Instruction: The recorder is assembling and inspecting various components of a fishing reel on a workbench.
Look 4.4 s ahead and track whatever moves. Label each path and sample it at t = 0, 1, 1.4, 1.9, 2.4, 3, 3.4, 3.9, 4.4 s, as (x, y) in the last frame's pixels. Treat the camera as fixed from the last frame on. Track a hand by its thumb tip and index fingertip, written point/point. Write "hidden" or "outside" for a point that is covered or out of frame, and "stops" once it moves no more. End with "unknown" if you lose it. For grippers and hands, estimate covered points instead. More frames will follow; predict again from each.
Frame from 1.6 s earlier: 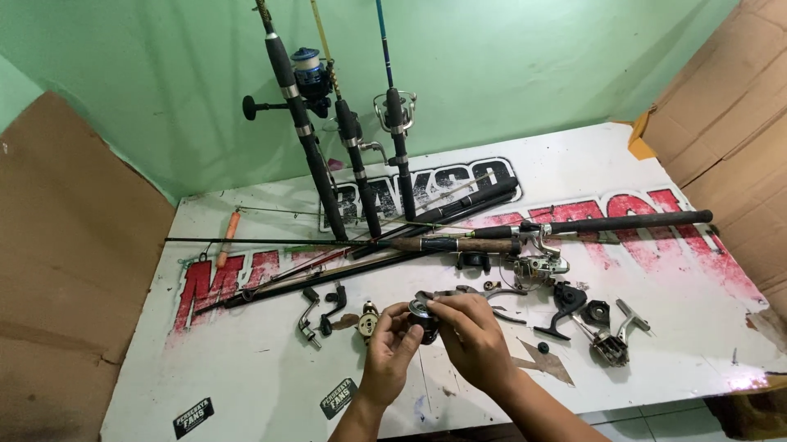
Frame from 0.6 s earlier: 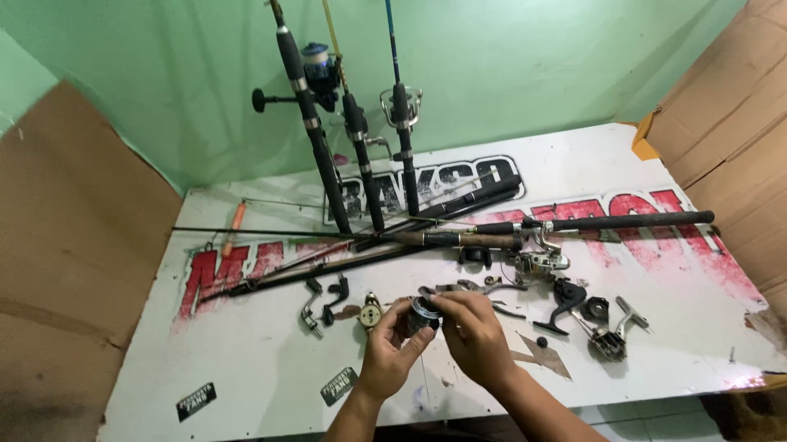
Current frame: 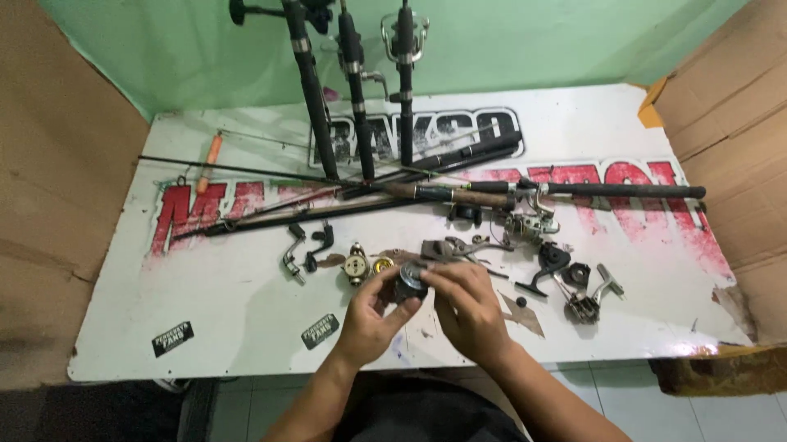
right hand: (439, 282)/(421, 273) (427, 292)/(418, 274) (428, 283)/(420, 266) (422, 290)/(414, 274) (425, 285)/(417, 272) (431, 283)/(425, 266) (434, 281)/(427, 263) (429, 295)/(419, 279) (427, 297)/(417, 281)

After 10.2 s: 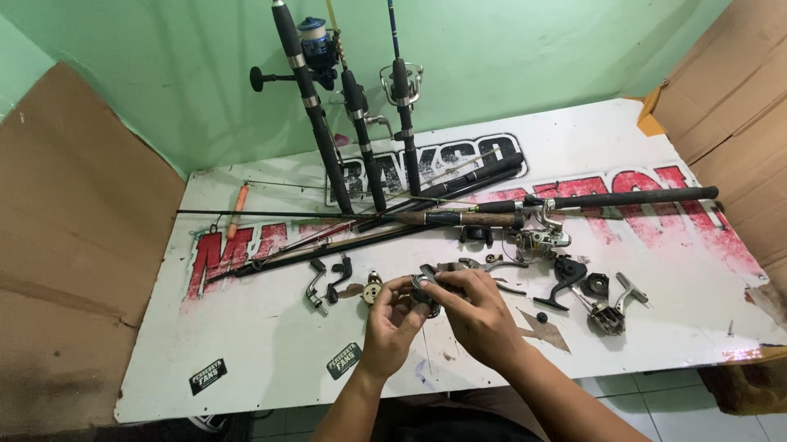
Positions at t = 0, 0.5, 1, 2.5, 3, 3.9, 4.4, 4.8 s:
small gray sandpaper piece: (428, 273) (431, 273) (421, 283) (417, 282) (420, 279) (423, 274) (417, 285) (419, 283)

